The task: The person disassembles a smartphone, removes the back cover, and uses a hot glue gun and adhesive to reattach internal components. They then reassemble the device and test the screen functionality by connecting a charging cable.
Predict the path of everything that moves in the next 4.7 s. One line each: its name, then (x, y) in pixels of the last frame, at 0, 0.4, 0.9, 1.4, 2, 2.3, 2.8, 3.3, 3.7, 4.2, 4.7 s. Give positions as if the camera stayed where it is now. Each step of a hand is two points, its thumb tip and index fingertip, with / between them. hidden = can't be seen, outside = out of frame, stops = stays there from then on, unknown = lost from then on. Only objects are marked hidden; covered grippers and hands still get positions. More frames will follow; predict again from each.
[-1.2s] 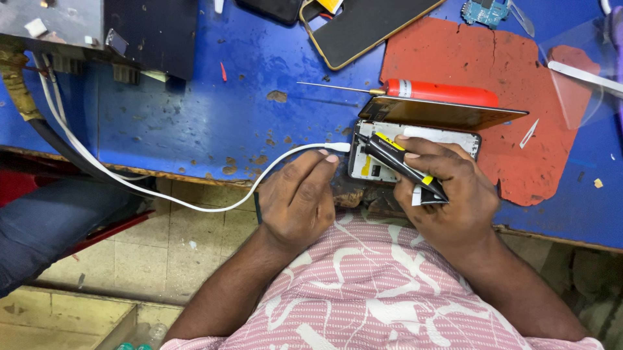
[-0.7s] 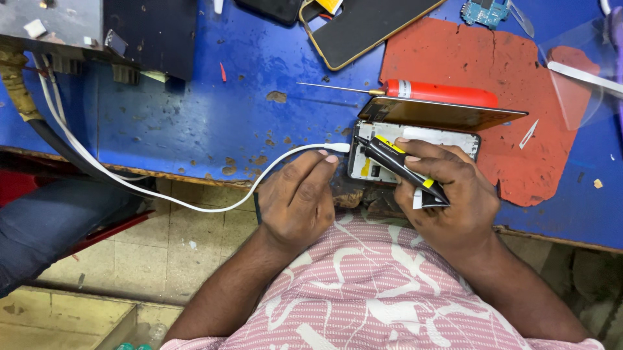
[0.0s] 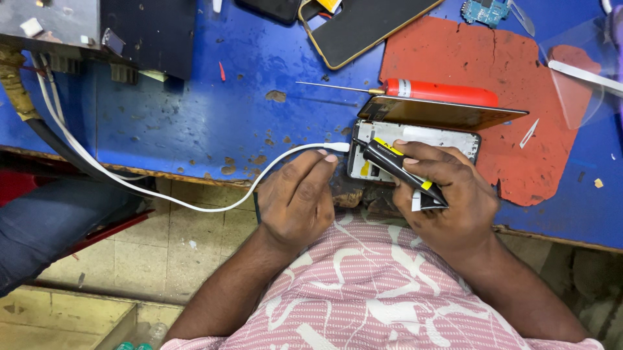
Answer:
black and yellow glue tube: (402, 171) (401, 175) (400, 176) (400, 180) (399, 185) (398, 185) (397, 192) (396, 196) (396, 197) (396, 198) (403, 195)
left hand: (320, 164)/(330, 155) (321, 165)/(329, 155) (320, 164)/(328, 154) (321, 163)/(329, 153) (320, 161)/(329, 150) (321, 160)/(333, 140) (321, 155)/(332, 132) (321, 155)/(330, 132) (319, 154)/(329, 132) stops
right hand: (401, 173)/(419, 163) (400, 178)/(417, 167) (398, 180)/(417, 170) (397, 183)/(416, 173) (395, 188)/(417, 176) (394, 190)/(413, 178) (388, 195)/(413, 184) (387, 200)/(411, 187) (386, 202)/(410, 190) (385, 201)/(410, 189) (394, 196)/(417, 183)

